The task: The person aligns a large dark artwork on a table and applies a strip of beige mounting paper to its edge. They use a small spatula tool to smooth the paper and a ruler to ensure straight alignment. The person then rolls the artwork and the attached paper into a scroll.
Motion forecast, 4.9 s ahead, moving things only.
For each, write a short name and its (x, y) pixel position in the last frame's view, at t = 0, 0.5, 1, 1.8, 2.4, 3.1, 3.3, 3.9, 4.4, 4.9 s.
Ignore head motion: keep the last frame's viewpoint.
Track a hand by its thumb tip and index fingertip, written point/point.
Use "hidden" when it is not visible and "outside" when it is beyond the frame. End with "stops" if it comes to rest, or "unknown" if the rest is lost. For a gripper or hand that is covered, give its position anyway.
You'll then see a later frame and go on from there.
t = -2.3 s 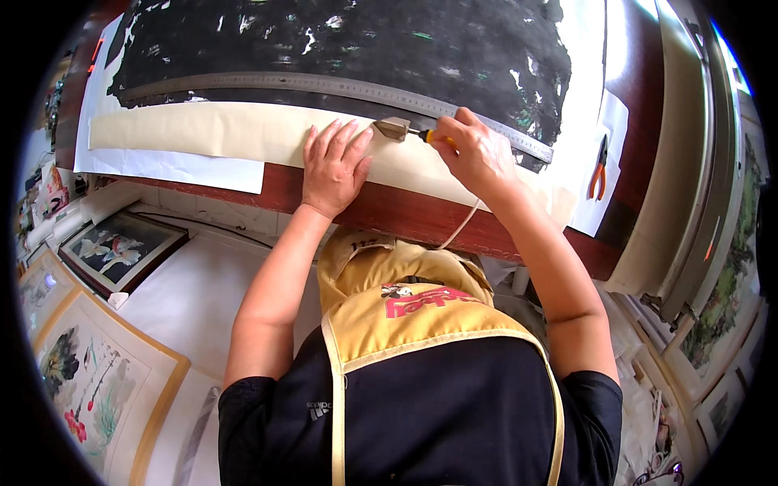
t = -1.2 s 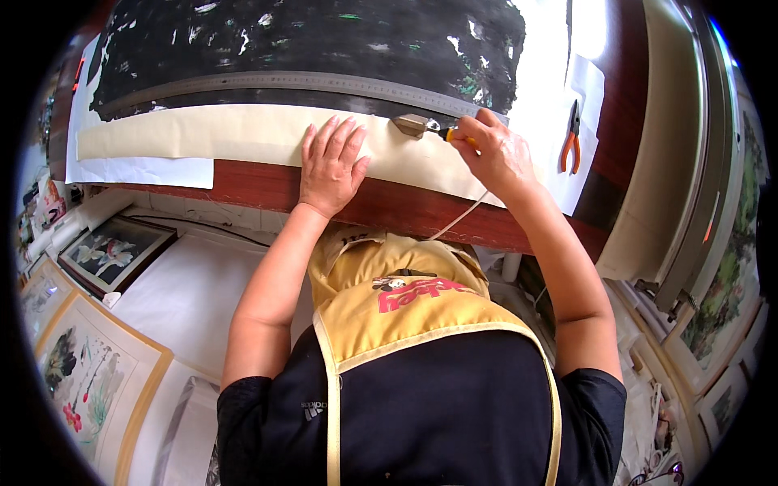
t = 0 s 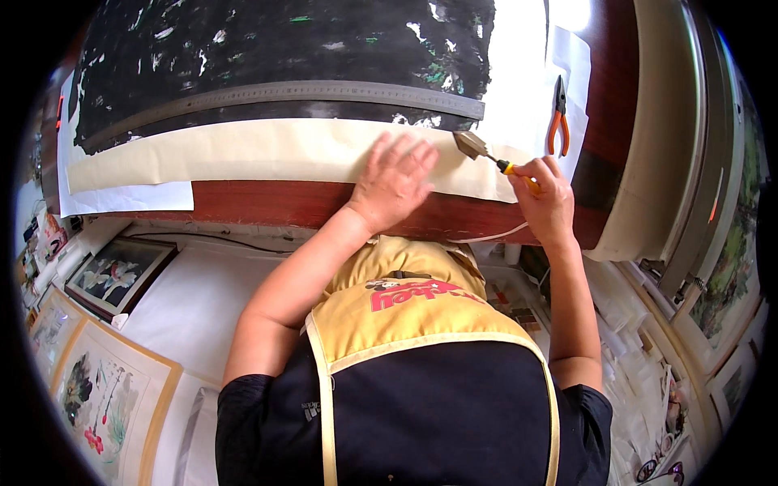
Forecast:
small tacking iron with yellow handle: (502, 165) (416, 130) (508, 159) (507, 166) (498, 167) (511, 177) (516, 181) (581, 198) (578, 192) (578, 189)
left hand: (425, 187)/(435, 153) (410, 209)/(414, 178) (433, 246)/(439, 230) (395, 185)/(397, 159) (394, 186)/(398, 160) (389, 158)/(390, 156) (391, 157)/(391, 155) (387, 159)/(383, 151) (389, 144)/(386, 141) (392, 154)/(390, 146)
right hand: (513, 175)/(520, 173) (433, 138)/(439, 136) (517, 168)/(524, 167) (517, 176)/(524, 174) (508, 176)/(515, 173) (519, 189)/(527, 187) (522, 191)/(531, 189) (581, 206)/(580, 207) (579, 202)/(579, 203) (581, 199)/(580, 200)

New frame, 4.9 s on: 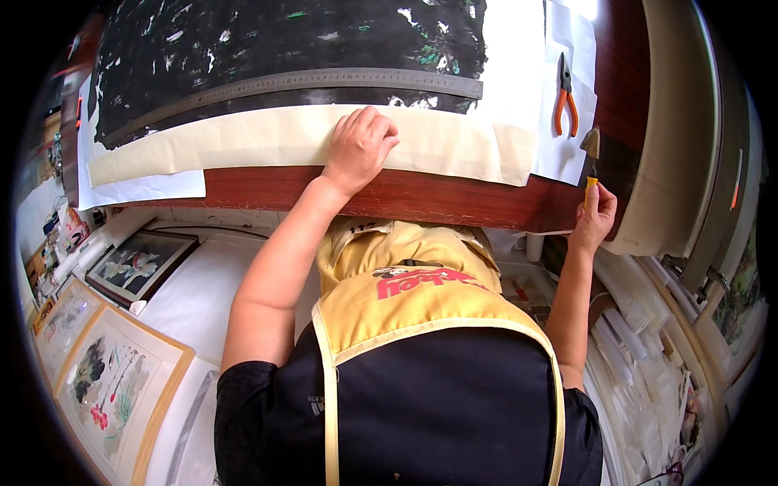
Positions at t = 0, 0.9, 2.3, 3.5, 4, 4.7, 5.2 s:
small tacking iron with yellow handle: (592, 174) (556, 156) (465, 133) (499, 139) (548, 155) (632, 174) (615, 176)
beige mounting paper strip: (292, 136) (292, 136) (292, 136) (292, 136) (292, 136) (310, 134) (305, 136)
left hand: (393, 138)/(390, 130) (418, 202)/(424, 180) (417, 196)/(426, 167) (333, 174)/(348, 170) (348, 176)/(364, 169) (383, 164)/(402, 165) (423, 158)/(444, 160)
right hand: (595, 184)/(595, 185) (561, 170)/(563, 169) (481, 146)/(486, 143) (512, 150)/(519, 150) (555, 165)/(561, 167) (628, 184)/(629, 183) (608, 184)/(619, 182)

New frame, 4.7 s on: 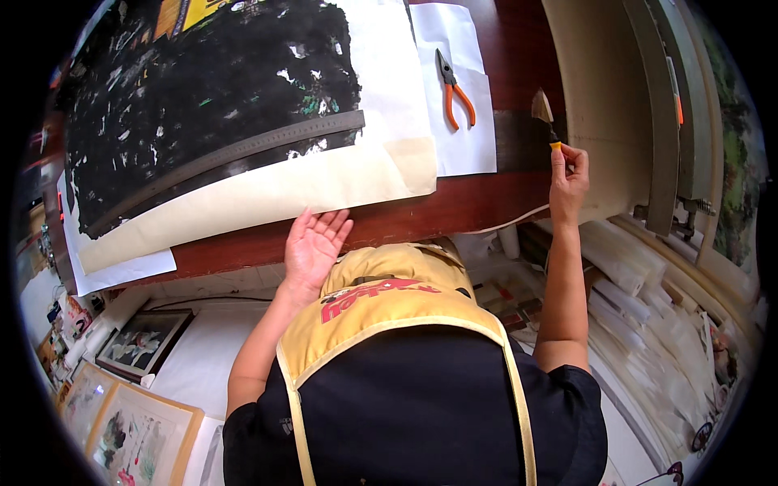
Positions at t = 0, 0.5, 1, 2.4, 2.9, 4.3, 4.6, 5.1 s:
small tacking iron with yellow handle: (553, 139) (544, 148) (545, 154) stops
long steel ruler: (225, 156) (225, 156) (198, 168) outside (595, 85) (573, 109) stops
orange-handled pliers: (453, 89) (453, 89) (453, 89) (453, 89) (453, 89) (577, 110) (577, 136) (579, 149)
left hand: (304, 210)/(321, 206) (334, 194)/(354, 191) (317, 213)/(334, 207) (325, 162)/(350, 102) (383, 197)/(380, 155) (380, 199)/(389, 165) stops
right hand: (554, 150)/(556, 149) (541, 158)/(553, 153) (350, 129)/(341, 107) (451, 242)/(481, 219) (578, 190)/(595, 182) (565, 124)/(578, 113) (567, 146)/(582, 137) (527, 165)/(537, 168)

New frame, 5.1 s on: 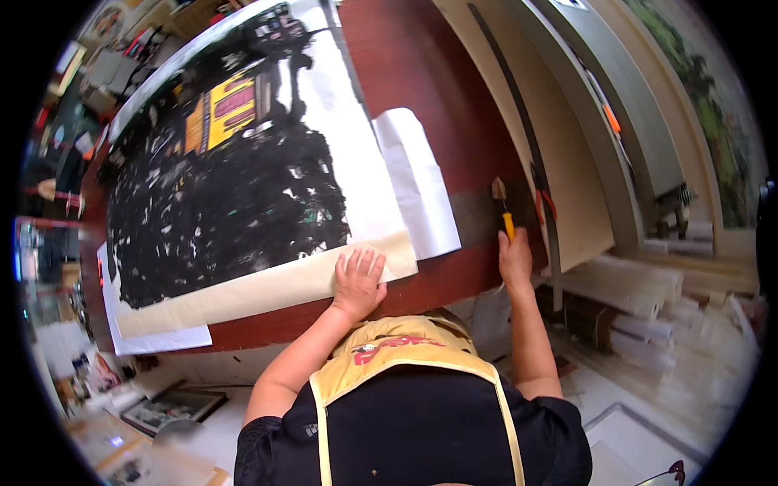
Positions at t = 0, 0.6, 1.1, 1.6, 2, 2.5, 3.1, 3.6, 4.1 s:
small tacking iron with yellow handle: (506, 216) (536, 336) hidden hidden hidden hidden hidden hidden hidden
large dark painting: (225, 176) (225, 176) (225, 176) (225, 176) (226, 191) (223, 200) (200, 198) (192, 176) (192, 163)
beige mounting paper strip: (267, 289) (267, 289) (267, 289) (267, 289) (249, 300) (234, 303) (193, 287) (156, 242) (169, 209)
left hand: (379, 284)/(380, 255) (362, 272)/(366, 248) (354, 276)/(360, 247) (332, 297)/(312, 270) (288, 307)/(256, 314) (242, 312)/(248, 306) (187, 292)/(194, 289) (145, 234)/(161, 230) (152, 253)/(163, 247)
right hand: (498, 231)/(511, 230) (526, 333)/(520, 329) (514, 262)/(507, 255) (518, 243)/(509, 242) (480, 260)/(470, 266) (420, 211)/(423, 205) (409, 179)/(401, 164) (347, 136)/(341, 111) (261, 26)/(272, 22)

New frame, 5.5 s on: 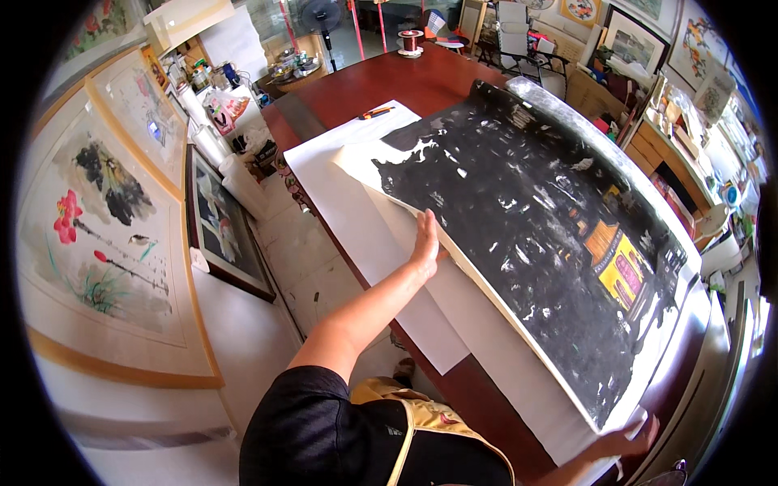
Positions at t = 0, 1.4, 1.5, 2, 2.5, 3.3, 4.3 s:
large dark painting: (541, 231) (509, 201) (519, 199) (538, 193) (539, 193) (526, 189) (493, 182)
beige mounting paper strip: (468, 265) (464, 229) (475, 213) (513, 202) (511, 208) (487, 222) (414, 247)
left hand: (428, 210)/(425, 211) (376, 184)/(372, 166) (372, 175)/(366, 157) (404, 139)/(392, 113) (420, 136)/(413, 107) (429, 194)/(445, 172) (347, 160)/(343, 160)
right hand: (643, 421)/(648, 418) (514, 267)/(514, 260) (529, 263)/(531, 257) (550, 252)/(557, 250) (545, 254)/(551, 251) (541, 264)/(545, 261) (461, 312)/(453, 289)

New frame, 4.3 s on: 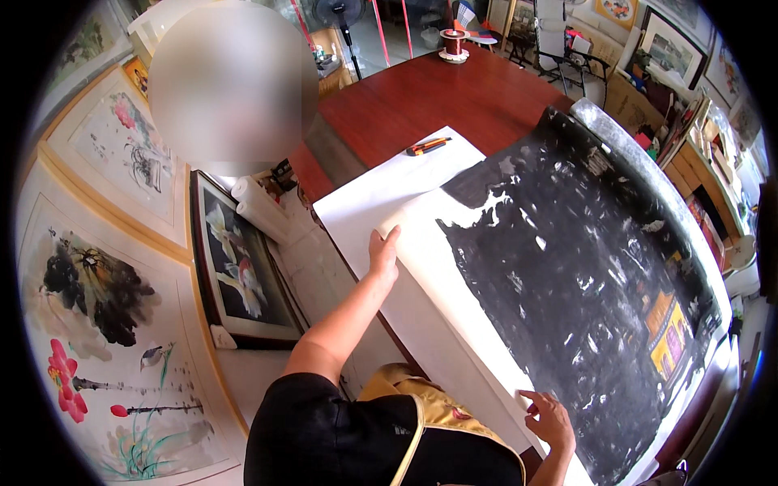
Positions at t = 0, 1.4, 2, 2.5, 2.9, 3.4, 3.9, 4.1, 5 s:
large dark painting: (583, 286) (578, 299) (579, 298) (581, 302) (577, 306) (559, 317) stops
beige mounting paper strip: (480, 334) (475, 355) (475, 354) (476, 358) (478, 358) (462, 375) stops
left hand: (399, 228)/(392, 224) (388, 242)/(369, 221) (387, 240)/(373, 223) (384, 242)/(371, 218) (384, 243)/(373, 217) (440, 294)/(452, 275) (445, 316)/(461, 305) (443, 314)/(457, 304) (479, 365)/(497, 350)
right hand: (531, 419)/(525, 394) (505, 423)/(504, 389) (503, 419)/(502, 390) (504, 419)/(503, 390) (505, 417)/(503, 390) (488, 417)/(503, 390) (486, 411)/(501, 389) (491, 408)/(521, 392) (540, 439)/(567, 433)

